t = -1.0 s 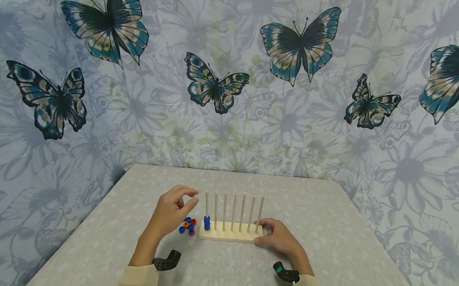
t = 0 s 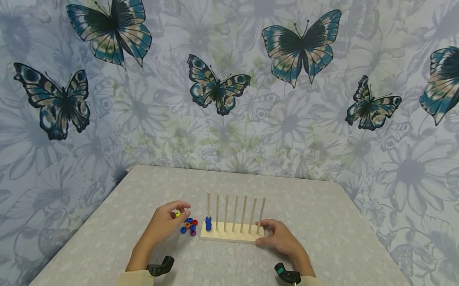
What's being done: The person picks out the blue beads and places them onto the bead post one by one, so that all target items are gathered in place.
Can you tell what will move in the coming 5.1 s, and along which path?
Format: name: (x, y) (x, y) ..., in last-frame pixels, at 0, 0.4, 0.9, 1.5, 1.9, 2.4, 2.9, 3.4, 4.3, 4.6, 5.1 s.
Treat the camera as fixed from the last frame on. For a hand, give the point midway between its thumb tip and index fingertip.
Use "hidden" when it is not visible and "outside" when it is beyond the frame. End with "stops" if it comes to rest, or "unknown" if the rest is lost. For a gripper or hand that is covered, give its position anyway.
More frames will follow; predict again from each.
left hand: (185, 209) (180, 212) (179, 216) (181, 222) (181, 225) (182, 230) stops

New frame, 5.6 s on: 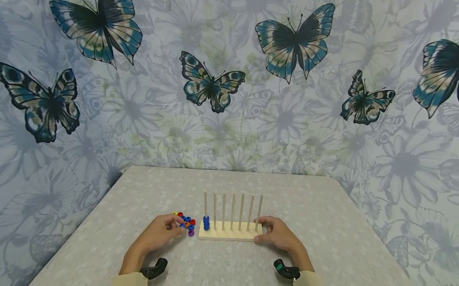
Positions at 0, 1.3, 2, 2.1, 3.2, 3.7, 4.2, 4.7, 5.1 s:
blue bead: (183, 226) (178, 198) (190, 179) (191, 179) (198, 181) (200, 182) (204, 186) (205, 189) (205, 191)
left hand: (180, 226) (175, 197) (188, 179) (188, 180) (194, 182) (196, 183) (200, 187) (202, 190) (202, 193)

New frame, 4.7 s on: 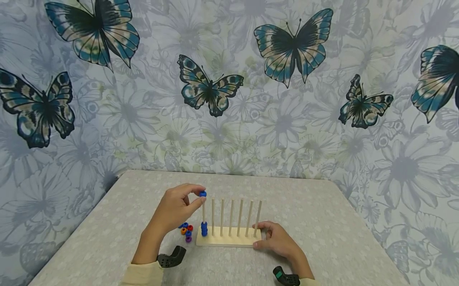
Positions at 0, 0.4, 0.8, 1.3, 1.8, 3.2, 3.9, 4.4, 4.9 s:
blue bead: (203, 194) (204, 196) (204, 199) (204, 200) (204, 221) stops
left hand: (200, 195) (200, 198) (200, 200) (200, 201) (198, 199) (183, 203) (180, 212) (184, 219) (182, 223)

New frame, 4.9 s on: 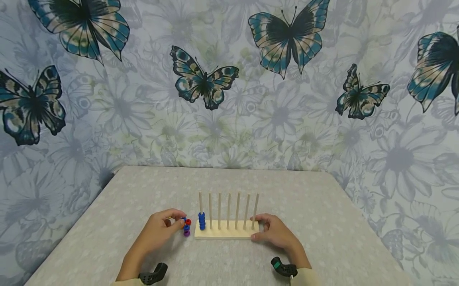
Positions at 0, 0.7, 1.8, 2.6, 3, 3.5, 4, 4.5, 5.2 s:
left hand: (179, 219) (180, 222) (181, 228) (182, 228) (182, 229) (182, 230) (182, 229) (182, 230) (179, 226)

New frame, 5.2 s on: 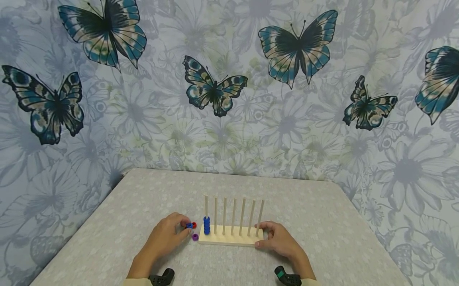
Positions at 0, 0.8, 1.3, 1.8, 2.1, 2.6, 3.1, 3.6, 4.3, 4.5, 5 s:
blue bead: (189, 226) (189, 222) (189, 221) (188, 220) (188, 219) (189, 211) (190, 202) (194, 189) (200, 188) (201, 188) (205, 193)
left hand: (186, 228) (185, 223) (184, 221) (184, 220) (185, 218) (186, 212) (186, 202) (190, 190) (196, 189) (197, 190) (201, 194)

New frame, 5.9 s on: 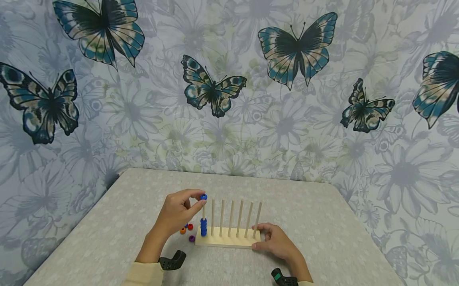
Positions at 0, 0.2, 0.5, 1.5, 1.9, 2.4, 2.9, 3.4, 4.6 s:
blue bead: (204, 197) (204, 198) (204, 199) (205, 217) stops
left hand: (200, 199) (200, 199) (200, 200) (185, 202) (178, 212) (179, 218) (178, 220) stops

